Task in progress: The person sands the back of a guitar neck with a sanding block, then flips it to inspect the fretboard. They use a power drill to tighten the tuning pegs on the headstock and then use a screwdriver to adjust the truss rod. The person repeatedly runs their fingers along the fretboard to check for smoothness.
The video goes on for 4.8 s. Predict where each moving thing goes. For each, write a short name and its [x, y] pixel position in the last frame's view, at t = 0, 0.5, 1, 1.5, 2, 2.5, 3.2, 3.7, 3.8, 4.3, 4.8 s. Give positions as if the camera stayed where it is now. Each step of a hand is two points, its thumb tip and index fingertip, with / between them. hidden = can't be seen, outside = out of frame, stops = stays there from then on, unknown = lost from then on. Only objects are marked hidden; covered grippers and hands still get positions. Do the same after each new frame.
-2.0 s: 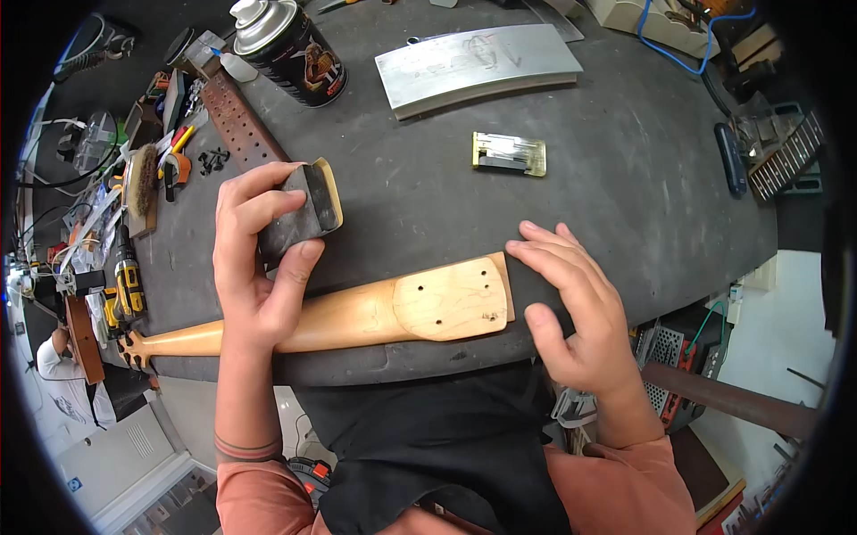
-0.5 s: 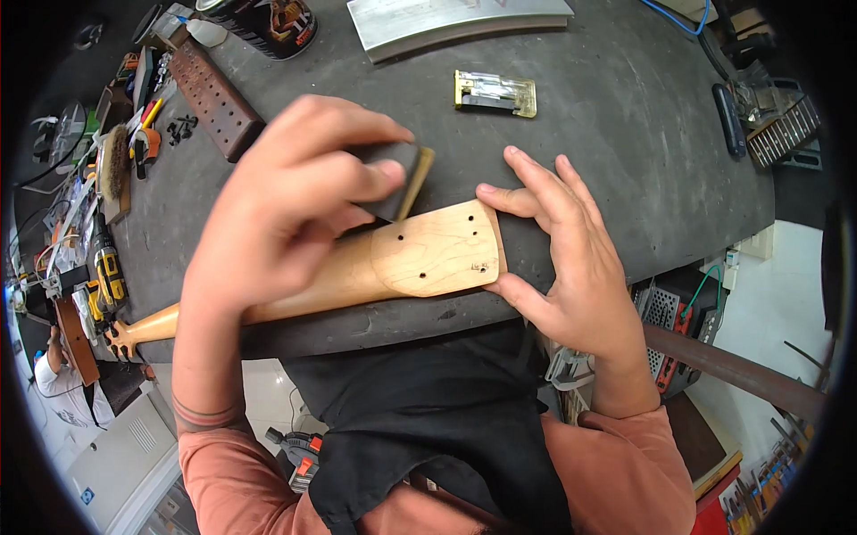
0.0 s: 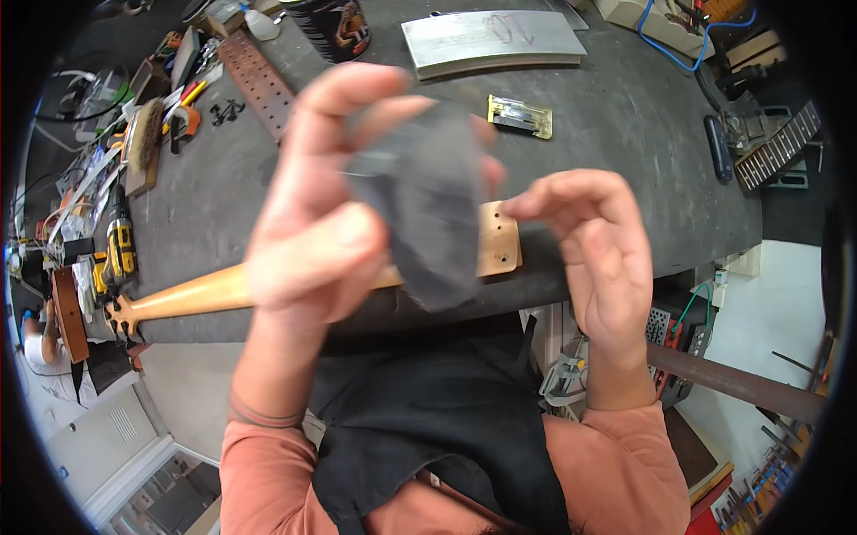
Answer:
sanding block wrapped in dark sandpaper: [426, 207] [502, 325] [510, 241] [496, 234] [504, 238] [513, 231] [487, 232] [497, 238] [522, 248] [492, 245] [634, 104]
maple guitar neck with tuning pegs: [241, 286] [241, 286] [241, 286] [222, 298] [236, 288] [253, 281] [278, 273] [290, 273] [294, 273] [296, 273] [316, 263]
left hand: [356, 236]/[385, 65] [442, 333]/[520, 215] [389, 256]/[401, 204] [420, 271]/[421, 228] [416, 274]/[412, 232] [411, 274]/[404, 235] [411, 277]/[402, 236] [409, 276]/[402, 233] [407, 277]/[400, 234] [408, 279]/[399, 234] [401, 283]/[396, 236]
right hand: [580, 239]/[545, 185] [574, 298]/[449, 274] [512, 276]/[515, 232] [496, 262]/[493, 227] [518, 275]/[492, 246] [525, 258]/[501, 236] [511, 254]/[484, 235] [524, 263]/[497, 244] [538, 269]/[513, 252] [506, 268]/[490, 254] [611, 142]/[646, 103]

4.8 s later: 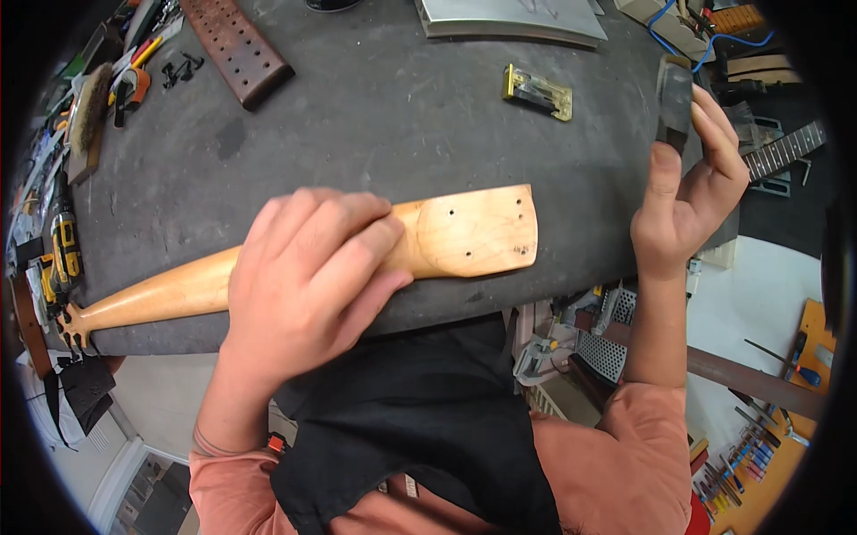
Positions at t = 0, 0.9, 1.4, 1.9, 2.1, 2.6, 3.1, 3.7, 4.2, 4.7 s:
sanding block wrapped in dark sandpaper: [674, 104] [659, 94] [651, 97] [608, 140] [531, 250] [494, 225] [494, 235] [475, 224] [502, 256] [484, 269]
maple guitar neck with tuning pegs: [288, 261] [312, 262] [312, 262] [312, 262] [300, 266] [284, 266] [290, 263] [285, 264] [282, 263] [272, 266]
left hand: [392, 280]/[391, 225] [432, 320]/[457, 246] [485, 348]/[531, 295] [467, 375]/[494, 364] [400, 290]/[388, 214] [408, 287]/[395, 201] [406, 286]/[398, 199] [402, 286]/[394, 198] [406, 287]/[401, 204] [401, 286]/[372, 235]
right hand: [641, 137]/[687, 107] [645, 117]/[678, 92] [637, 119]/[669, 92] [604, 184]/[630, 129] [540, 271]/[537, 248] [517, 252]/[506, 240] [511, 265]/[498, 247] [488, 267]/[479, 241] [477, 277]/[484, 238] [468, 298]/[478, 270]

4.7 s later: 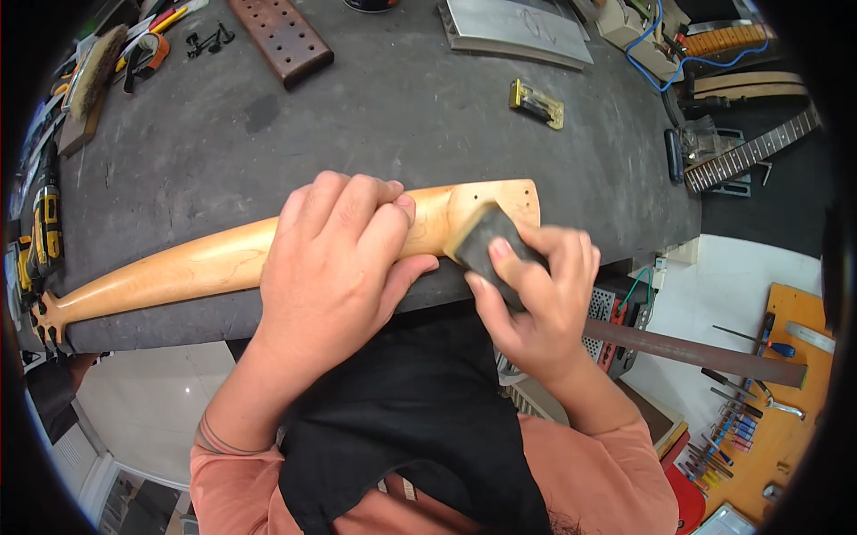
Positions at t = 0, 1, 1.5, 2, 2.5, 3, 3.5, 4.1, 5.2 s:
sanding block wrapped in dark sandpaper: [495, 249] [583, 221] [644, 176] [649, 190] [650, 193] [653, 201] [569, 132] [178, 46] [178, 46]
maple guitar neck with tuning pegs: [288, 243] [281, 237] [236, 210] stops
left hand: [418, 265]/[401, 212] [409, 262]/[401, 204] [539, 381]/[561, 358] [460, 299]/[491, 241] [457, 285]/[490, 238] [447, 305]/[472, 248] [471, 359]/[476, 340] [198, 303]/[158, 267] [167, 277]/[130, 239]
right hand: [478, 277]/[493, 247] [571, 246]/[594, 218] [642, 187]/[655, 174] [649, 201]/[663, 189] [653, 205]/[665, 193] [659, 215]/[667, 201] [577, 164]/[590, 128] [213, 185]/[143, 175] [365, 278]/[376, 189]

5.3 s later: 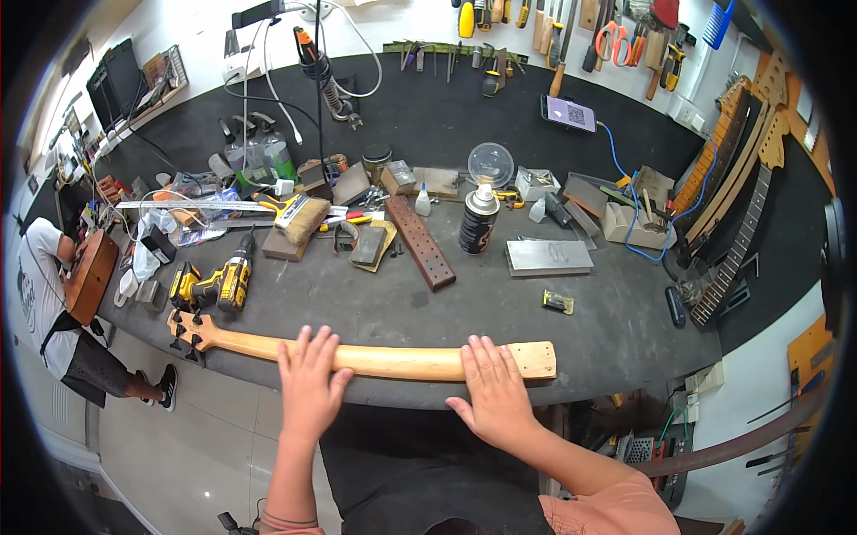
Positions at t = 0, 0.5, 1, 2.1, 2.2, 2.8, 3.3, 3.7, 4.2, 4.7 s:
maple guitar neck with tuning pegs: [366, 361] [366, 361] [366, 361] [366, 361] [366, 361] [366, 361] [378, 360] [410, 387] [434, 382] [436, 400]
left hand: [347, 371]/[333, 338] [382, 379]/[378, 344] [362, 378]/[347, 340] [350, 373]/[338, 338] [351, 373]/[339, 338] [424, 390]/[442, 359] [303, 367]/[297, 339] [322, 383]/[317, 367] [333, 359]/[337, 337] [335, 366]/[342, 348]
right hand: [449, 402]/[466, 349] [416, 408]/[421, 354] [463, 410]/[481, 356] [489, 380]/[496, 337] [489, 381]/[498, 336] [522, 387]/[530, 340] [532, 381]/[533, 343] [563, 384]/[567, 360] [576, 374]/[586, 349] [571, 380]/[589, 355]

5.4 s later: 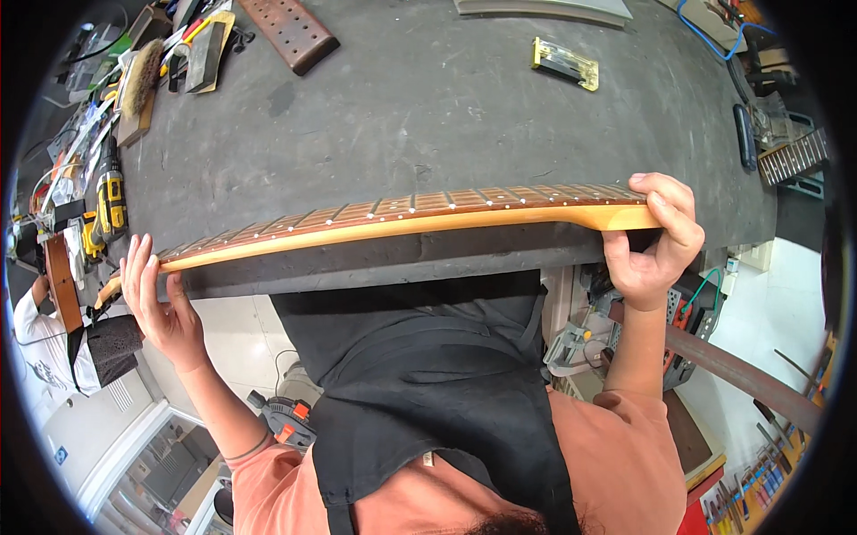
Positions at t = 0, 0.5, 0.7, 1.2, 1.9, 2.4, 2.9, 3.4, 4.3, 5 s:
maple guitar neck with tuning pegs: [382, 219] [369, 218] [367, 219] [343, 215] [285, 208] [276, 211] [275, 211] [333, 195] [376, 213] [370, 232]
left hand: [170, 268]/[154, 251] [155, 274]/[137, 255] [151, 275]/[134, 255] [142, 283]/[126, 256] [133, 282]/[115, 257] [132, 281]/[117, 266] [137, 278]/[118, 272] [160, 259]/[147, 259] [193, 262]/[172, 229] [190, 276]/[171, 244]
right hand: [603, 217]/[653, 197] [609, 214]/[657, 198] [610, 214]/[658, 195] [619, 208]/[662, 190] [639, 196]/[668, 178] [641, 193]/[669, 177] [638, 195]/[667, 177] [663, 212]/[677, 185] [700, 204]/[693, 172] [708, 215]/[702, 182]

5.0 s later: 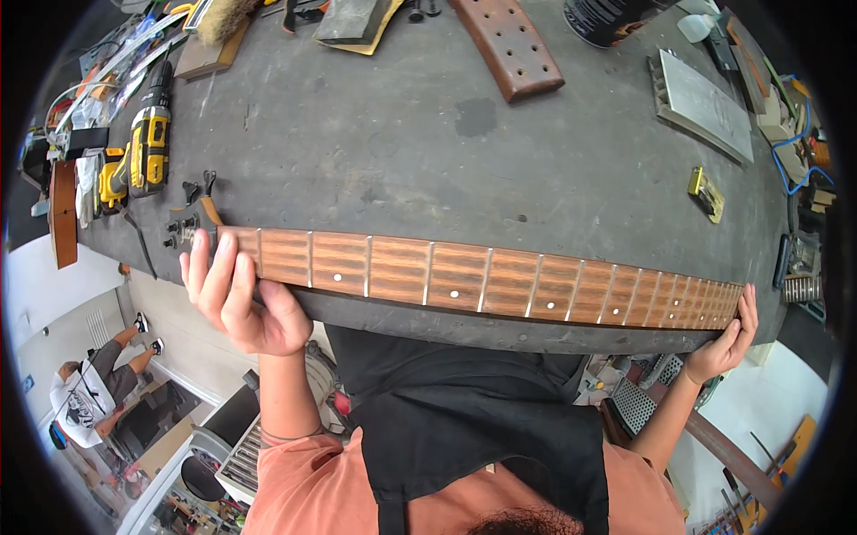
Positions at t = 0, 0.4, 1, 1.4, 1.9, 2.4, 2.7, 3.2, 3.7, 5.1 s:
maple guitar neck with tuning pegs: [495, 281] [466, 264] [459, 255] [458, 250] [493, 200] [511, 183] [506, 178] [448, 211] [437, 241] [565, 227]
left hand: [260, 278]/[244, 236] [268, 270]/[259, 226] [267, 271]/[263, 256] [268, 266]/[242, 210] [332, 297]/[326, 265] [340, 294]/[336, 263] [241, 275]/[217, 259] [227, 259]/[196, 239] [233, 248]/[173, 226] [144, 181]/[149, 127]
right hand: [739, 323]/[743, 296] [742, 319]/[747, 292] [744, 316]/[750, 290] [744, 315]/[750, 288] [746, 307]/[751, 280] [745, 303]/[750, 277] [745, 302]/[750, 276] [742, 299]/[747, 274] [620, 299]/[655, 238] [649, 291]/[663, 278]

